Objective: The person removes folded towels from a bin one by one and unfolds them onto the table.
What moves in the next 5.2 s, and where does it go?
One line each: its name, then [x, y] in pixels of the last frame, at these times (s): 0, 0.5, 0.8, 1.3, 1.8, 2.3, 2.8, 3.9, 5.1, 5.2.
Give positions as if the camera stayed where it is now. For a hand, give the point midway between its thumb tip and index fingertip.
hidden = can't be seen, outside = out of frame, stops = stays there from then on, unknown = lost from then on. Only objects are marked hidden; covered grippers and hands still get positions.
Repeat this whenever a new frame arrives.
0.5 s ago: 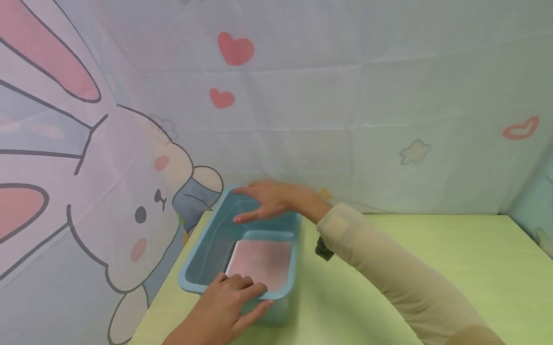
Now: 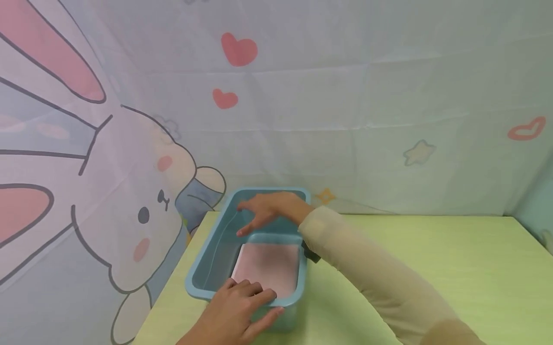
pink towel: [267, 269] [267, 269] [267, 269] [267, 269] [261, 268] [261, 270] [257, 268] [257, 244] [257, 209] [258, 204]
right hand: [239, 219] [240, 222] [236, 227] [244, 239] [251, 245] [255, 249] [250, 244] [236, 217] [236, 182] [237, 179]

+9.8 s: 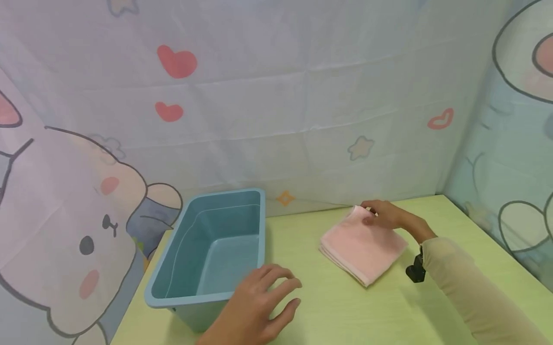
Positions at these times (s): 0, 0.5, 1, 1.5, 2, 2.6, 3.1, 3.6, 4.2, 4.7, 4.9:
pink towel: hidden [365, 247] [361, 250] [361, 250] [361, 250] [361, 251] [358, 252] [360, 252] [367, 251] [375, 250] [377, 251]

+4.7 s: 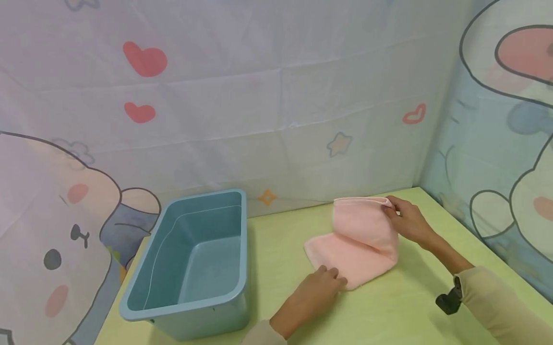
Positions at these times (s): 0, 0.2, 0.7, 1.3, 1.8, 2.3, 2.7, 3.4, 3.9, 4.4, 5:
pink towel: [358, 244] [360, 246] [358, 250] [360, 252] stops
left hand: [333, 280] [331, 282] [323, 282] [311, 277] [309, 272] [310, 271] [310, 273] [308, 275] [307, 275] [304, 268] [303, 252]
right hand: [377, 208] [385, 210] [397, 218] [406, 239] [406, 241] [377, 227] [359, 220] [361, 223] [362, 226] [367, 243] [379, 265]

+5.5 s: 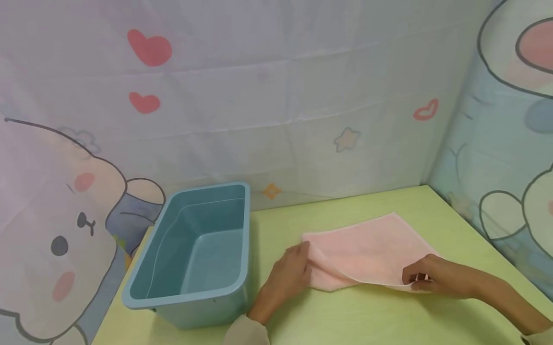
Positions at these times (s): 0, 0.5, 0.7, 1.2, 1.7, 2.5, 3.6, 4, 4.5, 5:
pink towel: [367, 255] [375, 262] [375, 262] [377, 270] [377, 277] [366, 275] [361, 272] stops
left hand: [303, 250] [314, 262] [316, 263] [316, 262] [312, 259] [300, 240] [304, 241] [319, 259] [326, 286] [323, 295]
right hand: [399, 282] [415, 296] [420, 298] [442, 304] [453, 307] [428, 315] [394, 288] [372, 265] [347, 236] [343, 230]

